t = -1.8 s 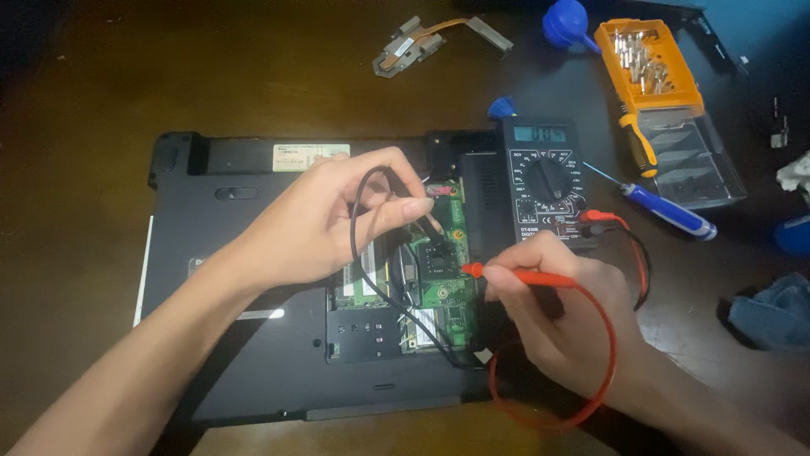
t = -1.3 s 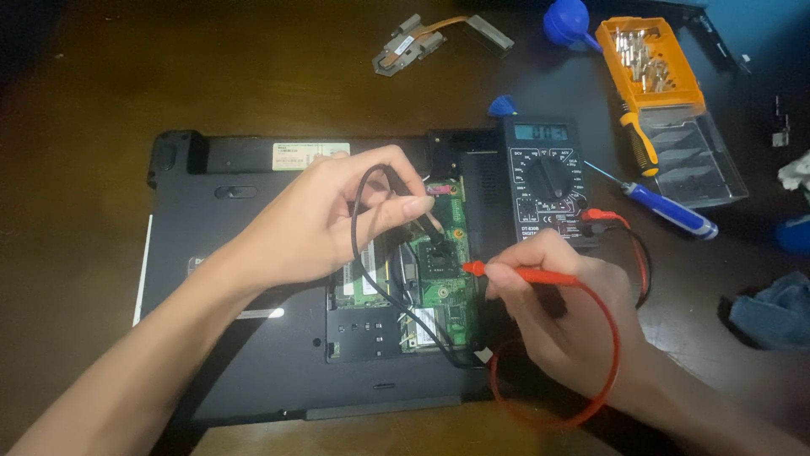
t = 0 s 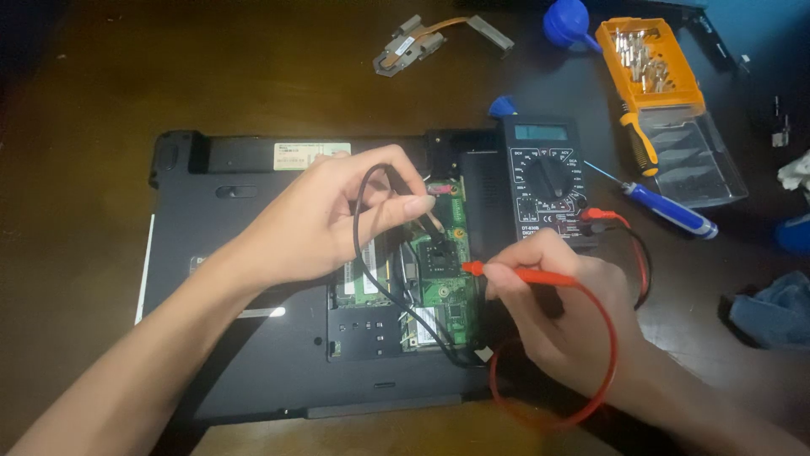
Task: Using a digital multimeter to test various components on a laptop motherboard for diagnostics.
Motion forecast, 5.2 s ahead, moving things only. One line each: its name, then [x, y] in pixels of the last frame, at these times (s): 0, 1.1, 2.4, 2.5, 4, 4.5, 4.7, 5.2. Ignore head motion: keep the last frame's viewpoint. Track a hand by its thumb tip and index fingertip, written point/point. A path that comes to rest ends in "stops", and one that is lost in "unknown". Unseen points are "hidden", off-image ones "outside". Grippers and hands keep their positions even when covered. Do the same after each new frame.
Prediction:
black multimeter probe: [418, 212] [415, 210] [414, 208] [414, 209] [415, 210] [416, 208] [415, 208] [404, 184]
left hand: [423, 211]/[417, 213] [423, 209]/[416, 215] [420, 208]/[415, 213] [420, 208]/[414, 213] [421, 209]/[415, 215] [421, 204]/[416, 212] [422, 206]/[416, 213] [407, 181]/[406, 181]
right hand: [497, 280]/[500, 287] [493, 280]/[499, 286] [494, 281]/[499, 287] [493, 280]/[499, 285] [492, 282]/[498, 285] [494, 282]/[499, 283] [491, 284]/[497, 286] [526, 264]/[549, 248]

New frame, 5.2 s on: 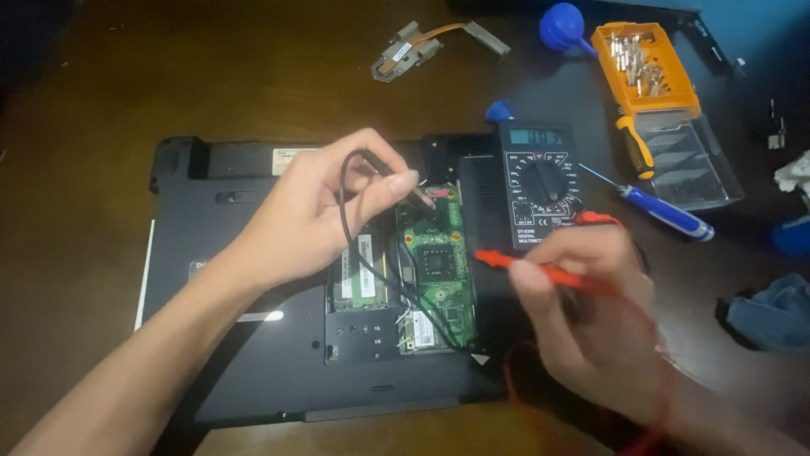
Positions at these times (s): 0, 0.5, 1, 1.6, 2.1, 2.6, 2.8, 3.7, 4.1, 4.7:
red multimeter probe: [532, 269] [515, 285] [507, 282] stops
left hand: [406, 184]/[405, 185] [408, 192]/[407, 196] stops
right hand: [524, 267]/[547, 251] [493, 283]/[508, 284] [489, 284]/[500, 285] stops

